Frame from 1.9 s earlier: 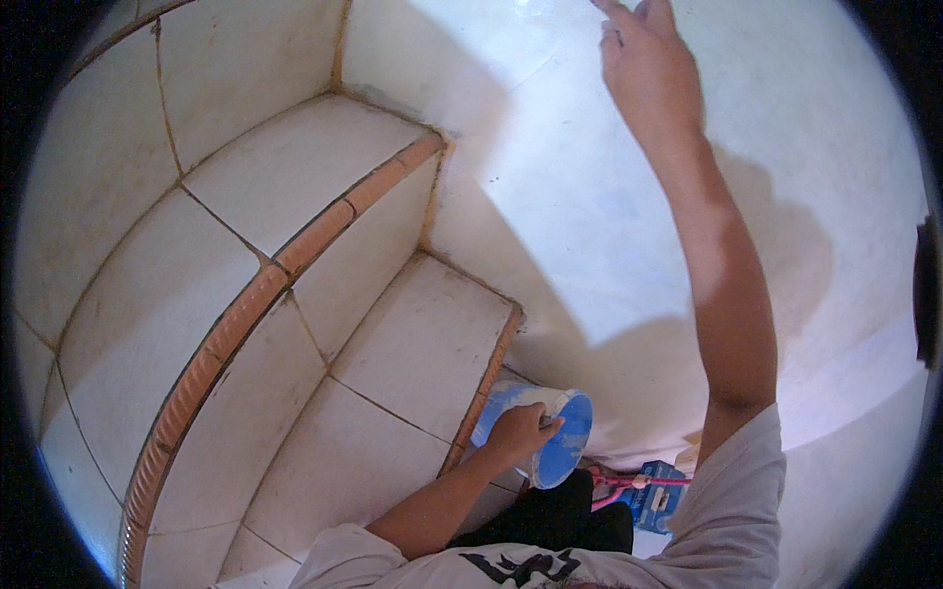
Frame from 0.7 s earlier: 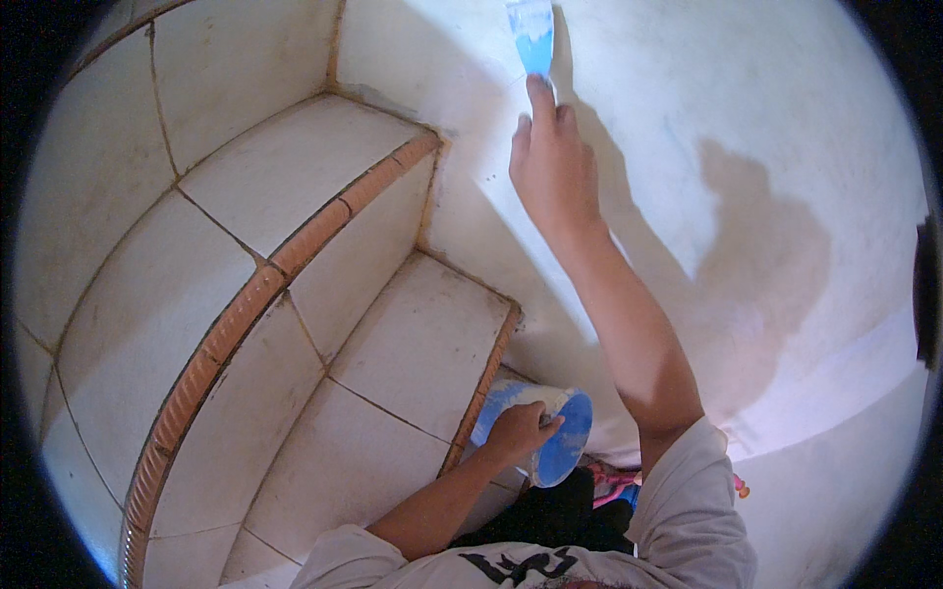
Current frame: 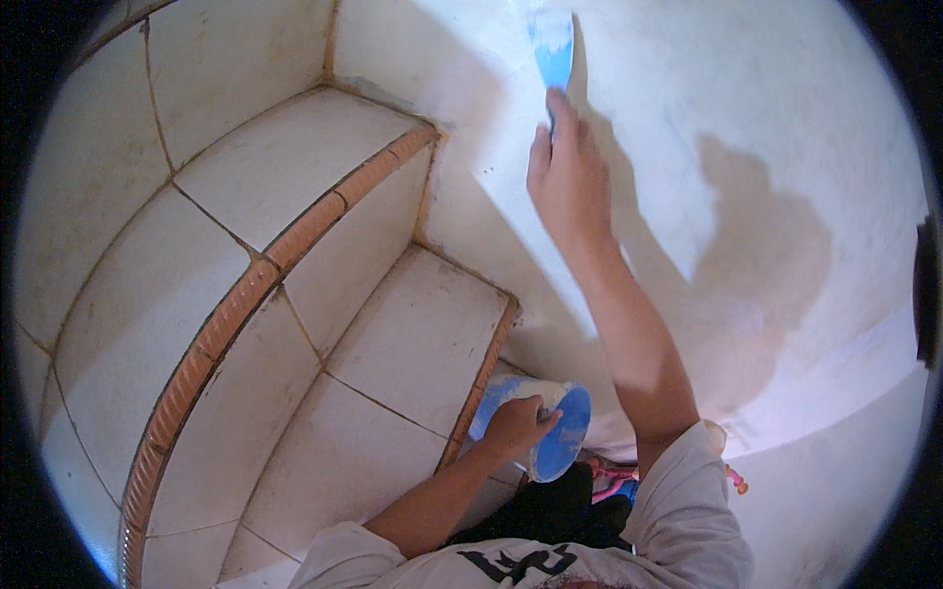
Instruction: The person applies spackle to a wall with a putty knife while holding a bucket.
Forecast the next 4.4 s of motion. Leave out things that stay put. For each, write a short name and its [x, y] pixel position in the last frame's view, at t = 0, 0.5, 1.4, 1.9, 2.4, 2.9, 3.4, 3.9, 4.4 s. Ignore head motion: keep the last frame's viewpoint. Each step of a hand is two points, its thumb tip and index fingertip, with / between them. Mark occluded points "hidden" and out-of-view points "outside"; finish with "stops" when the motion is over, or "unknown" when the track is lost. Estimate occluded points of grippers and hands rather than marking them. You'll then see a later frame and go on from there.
blue putty knife: [554, 68] [511, 159] [479, 172] [497, 141] [442, 115] [484, 124] [614, 222] [593, 430] [539, 429]
left hand: [564, 415]/[535, 415] [562, 416]/[537, 414] [556, 421]/[541, 414] [565, 415]/[536, 418] [563, 414]/[538, 416] [564, 414]/[538, 417] [561, 417]/[536, 419] [547, 410]/[517, 415] [533, 414]/[508, 414]
right hand: [544, 135]/[559, 98] [505, 217]/[524, 173] [459, 233]/[480, 190] [517, 194]/[528, 153] [481, 139]/[468, 116] [528, 151]/[513, 125] [640, 276]/[644, 248] [615, 445]/[612, 444] [539, 434]/[540, 439]

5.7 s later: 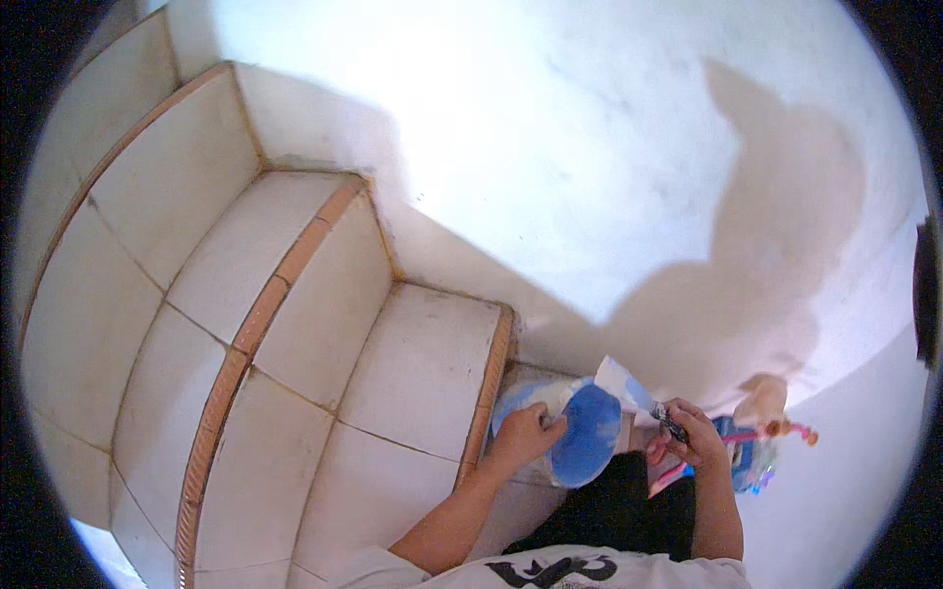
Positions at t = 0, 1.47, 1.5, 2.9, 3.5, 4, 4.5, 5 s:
blue putty knife: [638, 395] outside outside outside outside outside outside outside
left hand: [565, 423]/[542, 426] [576, 416]/[556, 414] stops
right hand: [673, 406]/[661, 409] outside outside outside [396, 8]/outside [400, 40]/[406, 10] [418, 47]/[421, 22] outside

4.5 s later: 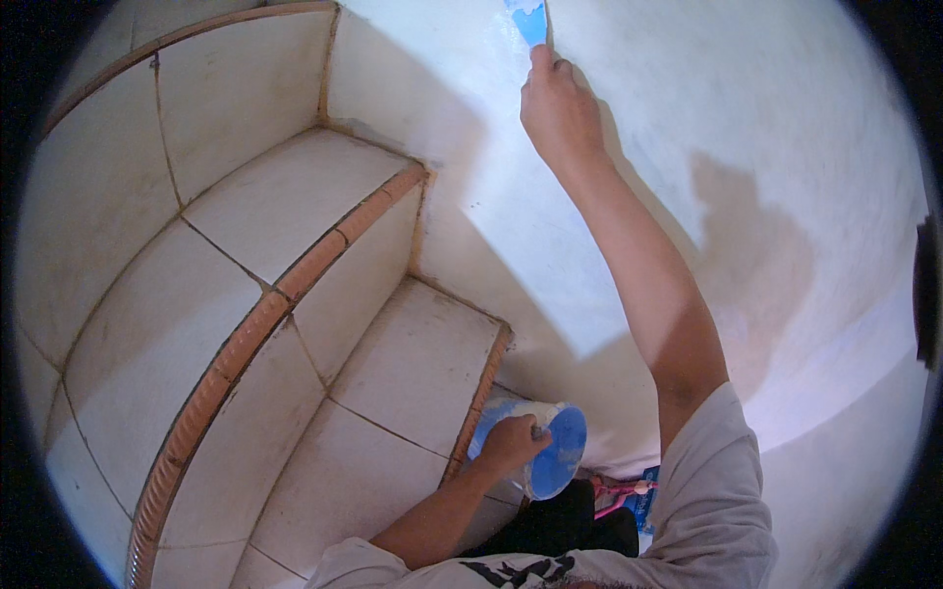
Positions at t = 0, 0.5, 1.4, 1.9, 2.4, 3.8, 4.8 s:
blue putty knife: [532, 28] [548, 2] [519, 114] [529, 84] [648, 347] [525, 462] [557, 460]
left hand: [551, 435]/[528, 433] [553, 436]/[530, 430] [553, 435]/[531, 429] [553, 434]/[531, 433] [545, 436]/[521, 439] [531, 432]/[507, 435] [540, 431]/[509, 436]
right hand: [534, 83]/[544, 64] [548, 39]/[559, 20] [524, 155]/[537, 131] [534, 136]/[543, 114] [665, 387]/[664, 375] [522, 466]/[527, 470] [585, 472]/[578, 480]

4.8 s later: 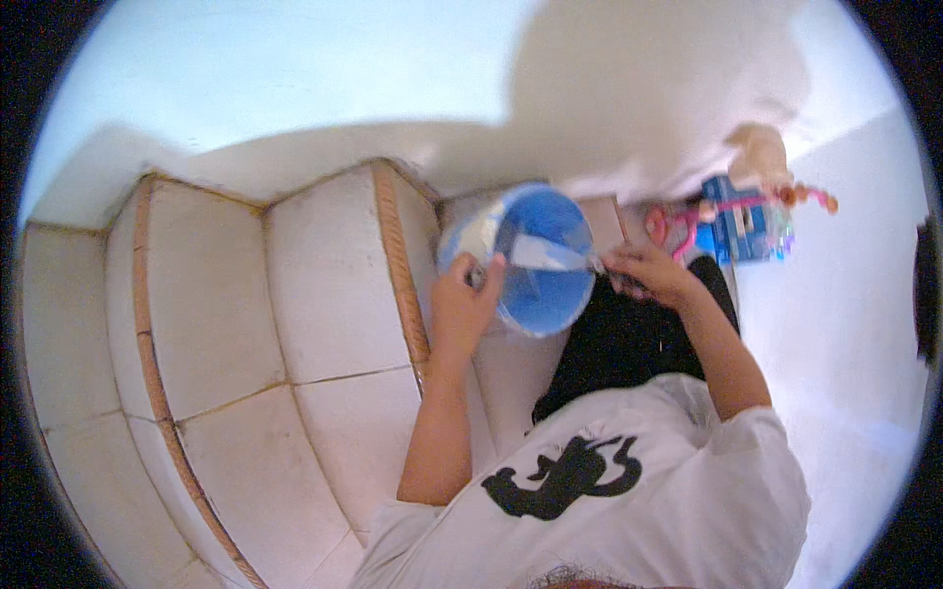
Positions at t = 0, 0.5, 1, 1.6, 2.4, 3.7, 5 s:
blue putty knife: [566, 259] [542, 39] hidden hidden hidden hidden hidden
left hand: [504, 257]/[478, 280] [521, 254]/[502, 267] [527, 249]/[508, 257] [526, 252]/[509, 256] [528, 248]/[510, 256] stops
right hand: [608, 260]/[607, 270] [644, 64]/[606, 72] unknown

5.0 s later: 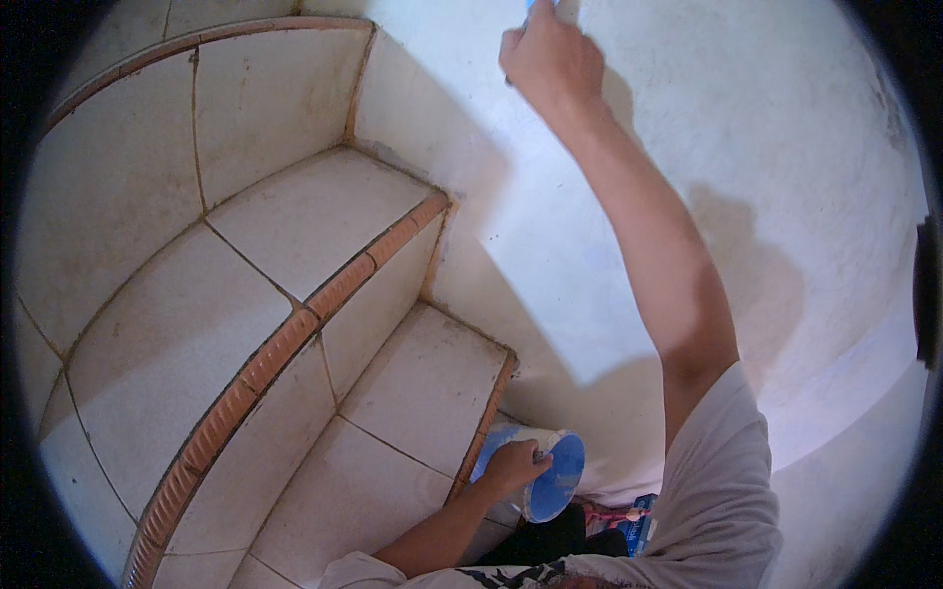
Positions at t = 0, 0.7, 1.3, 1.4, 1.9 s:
blue putty knife: [532, 3] [558, 1] [585, 0] [593, 8] [563, 13]
right hand: [517, 32]/[539, 22] [541, 37]/[556, 27] [591, 36]/[599, 28] [596, 19]/[605, 13] [566, 17]/[575, 9]

